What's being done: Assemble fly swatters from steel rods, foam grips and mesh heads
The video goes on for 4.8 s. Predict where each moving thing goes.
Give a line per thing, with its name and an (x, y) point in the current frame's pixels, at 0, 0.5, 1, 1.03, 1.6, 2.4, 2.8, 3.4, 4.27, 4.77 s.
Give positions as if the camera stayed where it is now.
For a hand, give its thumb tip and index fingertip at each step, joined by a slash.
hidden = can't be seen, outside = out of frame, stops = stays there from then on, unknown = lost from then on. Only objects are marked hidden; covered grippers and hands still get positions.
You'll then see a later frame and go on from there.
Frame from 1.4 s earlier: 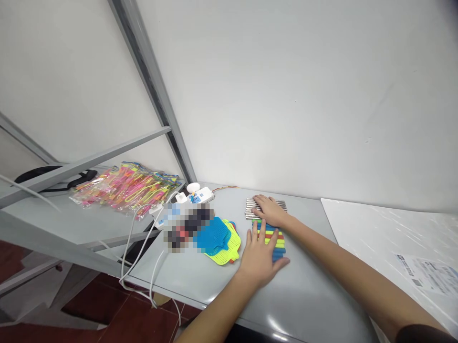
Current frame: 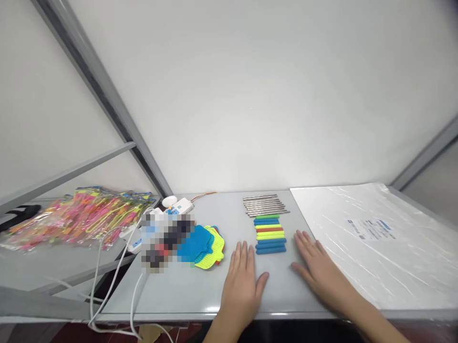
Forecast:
blue foam grip: (271, 251) (271, 251) (271, 251) (271, 251) (276, 255) (276, 263) (266, 257) (259, 265) (267, 276) (247, 266)
telescopic steel rod: hidden hidden hidden hidden hidden (261, 195) (280, 207) (307, 258) (302, 263) (277, 249)
left hand: (265, 273)/(254, 247) (267, 271)/(253, 247) (266, 272)/(257, 249) (266, 272)/(257, 249) (266, 264)/(266, 258) (272, 268)/(265, 266) (249, 261)/(255, 260) (246, 267)/(250, 277) (254, 274)/(255, 290) (239, 264)/(246, 279)
right hand: (292, 260)/(294, 234) (294, 272)/(296, 245) (295, 271)/(296, 247) (296, 271)/(296, 247) (296, 250)/(290, 236) (254, 196)/(253, 197) (277, 211)/(275, 206) (294, 261)/(287, 256) (290, 272)/(281, 264) (279, 250)/(274, 244)

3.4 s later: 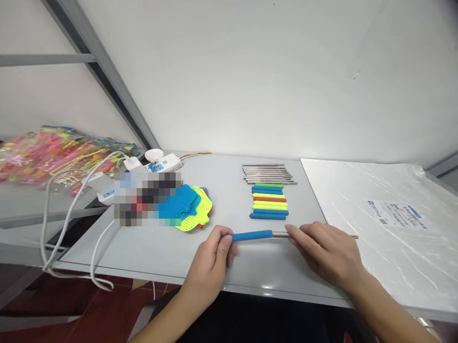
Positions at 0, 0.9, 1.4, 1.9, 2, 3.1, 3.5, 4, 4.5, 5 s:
blue foam grip: (248, 235) (255, 249) (233, 235) (235, 242) (230, 240) (105, 316) (203, 325) hidden hidden hidden
telescopic steel rod: (313, 235) (305, 240) (275, 220) (266, 231) (263, 227) (108, 252) (218, 237) (288, 240) (289, 249) (294, 257)
blue mesh swatter head: (177, 205) (177, 205) (177, 205) (177, 205) (177, 205) (172, 211) (243, 212) (345, 212) (342, 220) (340, 219)
left hand: (231, 236)/(235, 247) (239, 246)/(238, 263) (221, 231)/(229, 249) (223, 237)/(231, 256) (219, 235)/(226, 256) (106, 251)/(129, 257) (215, 240)/(230, 255) (290, 247)/(290, 265) (294, 258)/(299, 241) (301, 266)/(304, 244)
right hand: (294, 237)/(287, 229) (287, 248)/(277, 238) (277, 221)/(272, 214) (271, 231)/(275, 236) (268, 229)/(270, 235) (176, 224)/(168, 226) unknown

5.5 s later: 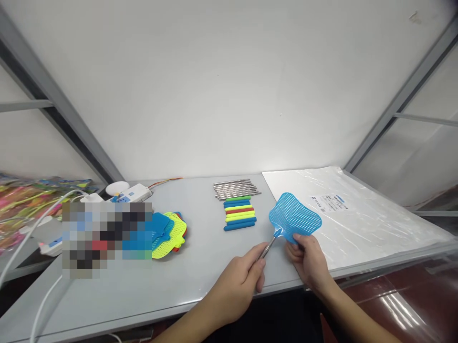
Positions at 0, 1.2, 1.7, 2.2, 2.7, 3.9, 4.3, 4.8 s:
blue foam grip: hidden (207, 319) (209, 321) outside hidden hidden (129, 264) (115, 258)
telescopic steel rod: (263, 253) (260, 257) (261, 257) (263, 261) (264, 295) (264, 223) (269, 200) (277, 237)
blue mesh swatter head: (294, 217) (291, 224) (294, 223) (295, 224) (289, 239) (361, 166) (364, 150) (436, 245)
left hand: (265, 259)/(270, 245) (260, 263)/(265, 252) (262, 261)/(270, 258) (267, 264)/(271, 275) (271, 293)/(275, 282) (188, 277)/(197, 275) (185, 247)/(192, 239) unknown
right hand: (292, 233)/(300, 250) (287, 240)/(296, 257) (279, 233)/(288, 254) (280, 237)/(293, 268) (266, 262)/(266, 265) (300, 187)/(298, 205) (283, 181)/(275, 199) (347, 224)/(339, 249)

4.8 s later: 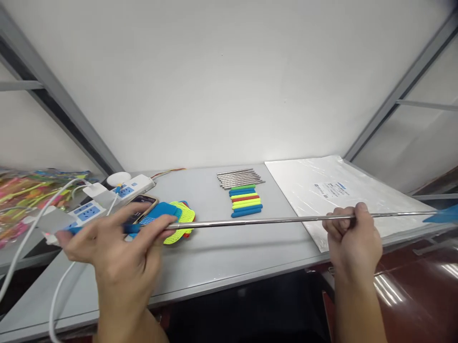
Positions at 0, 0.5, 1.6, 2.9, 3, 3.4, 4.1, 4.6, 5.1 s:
blue foam grip: (129, 241) (112, 233) (65, 243) outside (6, 230) (82, 223) (66, 238) (80, 252) (135, 250)
telescopic steel rod: (286, 220) (287, 224) (277, 234) (211, 230) (226, 229) (246, 228) (216, 223) (219, 231) (221, 235)
blue mesh swatter head: (445, 215) (433, 213) (441, 221) (398, 216) (408, 219) (389, 220) (337, 204) (334, 206) (315, 214)
right hand: (357, 204)/(349, 227) (354, 208)/(350, 232) (326, 214)/(325, 241) (347, 206)/(345, 229) (357, 208)/(356, 230) (339, 211)/(333, 234) (335, 210)/(327, 213) (333, 210)/(329, 217) (312, 218)/(305, 216)

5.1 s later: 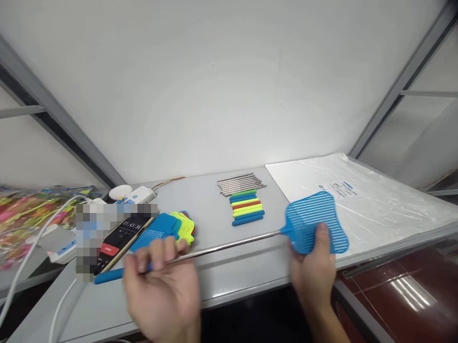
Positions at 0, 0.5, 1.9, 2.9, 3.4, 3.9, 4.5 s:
blue foam grip: (125, 272) (223, 241) (242, 248) (300, 234) (291, 222) stops
telescopic steel rod: (218, 248) (260, 231) (247, 213) (288, 204) stops
blue mesh swatter head: (316, 224) (313, 217) (250, 152) (279, 181) stops
telescopic steel rod: hidden hidden hidden hidden (236, 178) (237, 176) (297, 217)
left hand: (137, 253)/(150, 274) (180, 230)/(186, 235) unknown
right hand: (316, 224)/(309, 222) (319, 217)/(313, 211) (245, 229)/(245, 227) (287, 207)/(292, 208) (239, 176)/(240, 172) (233, 177)/(232, 172) (298, 220)/(301, 219)

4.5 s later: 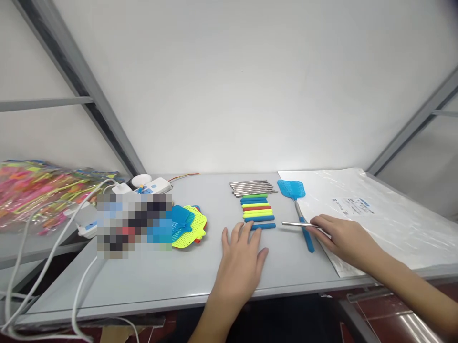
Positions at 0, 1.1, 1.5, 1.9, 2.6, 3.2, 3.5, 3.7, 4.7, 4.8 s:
blue foam grip: (260, 227) (273, 247) (265, 247) (245, 256) (246, 257) (249, 259) (195, 258) (126, 269) (164, 252) (182, 253)
telescopic steel rod: (309, 226) (311, 248) (312, 247) (276, 249) (280, 251) (278, 253) (227, 227) (156, 215) (192, 214) (210, 218)
blue mesh swatter head: (170, 224) (170, 224) (170, 224) (170, 224) (170, 224) (170, 224) (170, 224) (170, 224) (230, 222) (259, 201)
left hand: (262, 247)/(263, 231) (267, 250)/(268, 252) (260, 252)/(265, 246) (251, 260)/(257, 251) (251, 258)/(257, 258) (252, 263)/(256, 262) (207, 256)/(210, 261) (148, 247)/(158, 238) (184, 238)/(190, 236) (200, 241)/(205, 240)
right hand: (310, 229)/(312, 229) (315, 251)/(314, 247) (317, 249)/(317, 242) (279, 251)/(273, 240) (287, 249)/(284, 251) (282, 252)/(277, 250) (243, 222)/(240, 197) (189, 221)/(184, 212) (247, 225)/(243, 222) (272, 212)/(274, 208)

